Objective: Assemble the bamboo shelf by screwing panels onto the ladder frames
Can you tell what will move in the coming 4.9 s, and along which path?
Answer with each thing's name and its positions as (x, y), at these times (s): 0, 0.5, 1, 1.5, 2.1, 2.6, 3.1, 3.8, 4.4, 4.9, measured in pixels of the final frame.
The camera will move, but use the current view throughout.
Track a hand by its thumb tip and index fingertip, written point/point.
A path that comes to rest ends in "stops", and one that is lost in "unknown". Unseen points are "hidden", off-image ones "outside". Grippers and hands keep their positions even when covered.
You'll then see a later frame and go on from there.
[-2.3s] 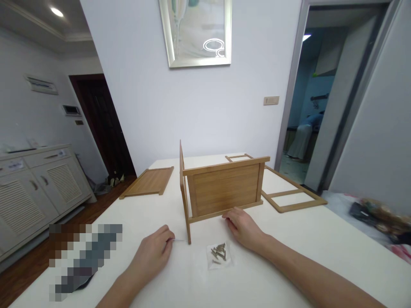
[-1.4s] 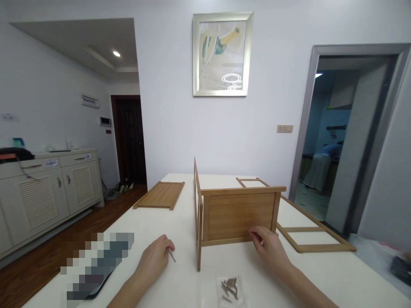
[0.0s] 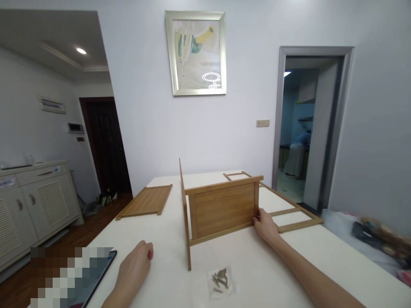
bamboo ladder frame with attached panel: (188, 210) (188, 210) (188, 210) (188, 210) hidden hidden hidden (216, 199) (227, 215) (222, 213)
bare bamboo ladder frame: (272, 200) (272, 200) (272, 200) (271, 199) (268, 192) (250, 184) (246, 185) (236, 182) stops
left hand: (143, 256)/(150, 259) (142, 253)/(148, 258) (142, 255)/(147, 260) (181, 242)/(179, 232) unknown
right hand: (256, 216)/(253, 210) (257, 218)/(254, 211) (265, 214)/(261, 206) (287, 230)/(285, 231) (274, 218)/(273, 216) (273, 212)/(272, 216) (278, 209)/(271, 203) (248, 236)/(250, 238) unknown

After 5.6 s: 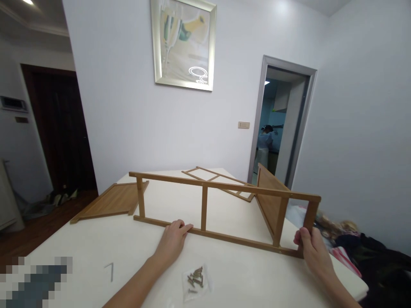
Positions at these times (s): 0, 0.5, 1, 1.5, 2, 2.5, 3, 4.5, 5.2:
bamboo ladder frame with attached panel: (204, 208) (208, 222) (203, 231) (189, 230) (189, 222) (203, 212) (205, 214) (203, 216) (203, 216)
left hand: (186, 230)/(194, 226) (184, 244)/(191, 244) (177, 257)/(184, 262) (166, 254)/(172, 257) (164, 246)/(175, 246) (171, 239)/(182, 231) (170, 239)/(181, 234) (148, 208)/(143, 203) (142, 208)/(136, 207)

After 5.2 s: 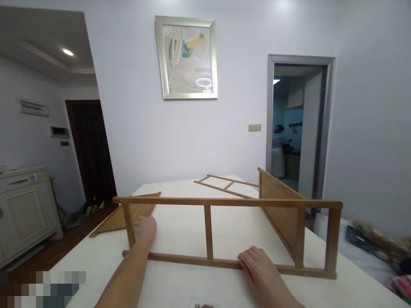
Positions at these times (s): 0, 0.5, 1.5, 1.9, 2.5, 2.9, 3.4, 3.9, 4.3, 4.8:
bamboo ladder frame with attached panel: (209, 231) (209, 231) (209, 231) (209, 231) (209, 231) (209, 231) (208, 239) (209, 236) stops
bamboo shelf panel: (127, 214) (129, 214) (186, 198) (190, 205) (214, 200) (207, 208) (203, 212) (201, 210) (198, 211) (193, 211)
left hand: (151, 222)/(146, 220) (159, 214)/(160, 214) (194, 197)/(196, 198) (194, 194)/(196, 198) (209, 215)/(213, 215) (209, 228)/(211, 221) (204, 233)/(205, 223) (206, 237)/(208, 226) (204, 237)/(208, 225) (206, 239)/(212, 229)
right hand: (244, 260)/(241, 267) (244, 259)/(241, 268) (225, 241)/(222, 241) (211, 221)/(209, 216) (212, 221)/(213, 207) (211, 226)/(208, 215) (212, 228)/(205, 226) (203, 241)/(204, 231) (203, 238)/(203, 231) (203, 236)/(206, 226)

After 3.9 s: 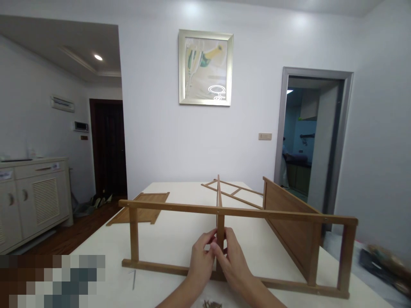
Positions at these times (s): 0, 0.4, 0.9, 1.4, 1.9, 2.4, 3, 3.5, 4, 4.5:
bamboo ladder frame with attached panel: (220, 238) (221, 239) (222, 237) (222, 237) (224, 236) (228, 231) (225, 232) (225, 232) (228, 237) (229, 239)
bamboo shelf panel: (219, 211) (217, 211) (217, 211) (207, 215) (207, 221) (209, 215) (208, 212) (210, 210) (211, 210) (215, 210)
left hand: (218, 238)/(220, 229) (216, 238)/(219, 227) (218, 240)/(223, 232) (217, 240)/(220, 230) (202, 273)/(208, 262) (208, 261)/(211, 254) (139, 278)/(135, 290) (200, 247)/(201, 248) (217, 224)/(212, 210) (224, 239)/(221, 217)
right hand: (216, 241)/(216, 232) (215, 239)/(215, 232) (215, 237)/(218, 228) (215, 238)/(216, 231) (218, 236)/(219, 233) (224, 229)/(224, 227) (224, 231)/(224, 226) (224, 232)/(224, 226) (225, 236)/(217, 227) (226, 231)/(223, 218)

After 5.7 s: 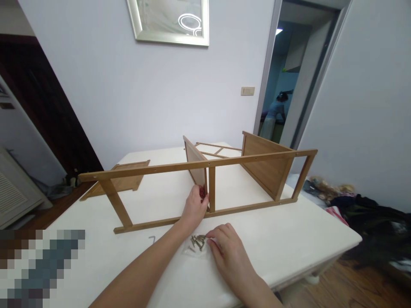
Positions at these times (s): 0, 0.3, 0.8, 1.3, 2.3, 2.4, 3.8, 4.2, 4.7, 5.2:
bamboo shelf panel: (196, 169) (196, 168) (197, 168) (200, 169) (201, 171) (201, 170) (200, 169) (201, 169) (206, 168) (207, 168)
right hand: (213, 239)/(206, 240) (213, 243)/(205, 236) (220, 245)/(205, 235) (214, 242)/(208, 242) (222, 234)/(217, 234) (222, 235)/(217, 234) (222, 235)/(216, 236) (222, 235)/(216, 237) (221, 234)/(216, 236) (222, 232)/(220, 229)

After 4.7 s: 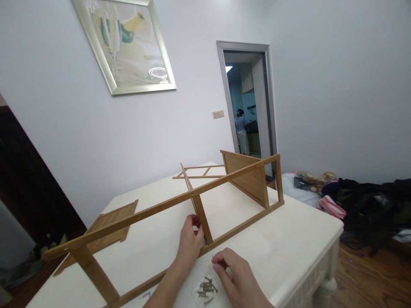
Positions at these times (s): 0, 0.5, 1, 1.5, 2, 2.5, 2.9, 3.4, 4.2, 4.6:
brass-colored screw: (213, 258) (215, 255) (213, 243) (208, 223) (195, 198) (194, 196) (193, 196) stops
right hand: (218, 262)/(213, 267) (219, 259)/(215, 256) (218, 242)/(213, 246) (213, 224)/(208, 225) (200, 200)/(204, 195) (198, 196)/(202, 191) (197, 196)/(201, 191) (197, 194)/(200, 189) (197, 197)/(196, 197) (196, 197)/(191, 195)

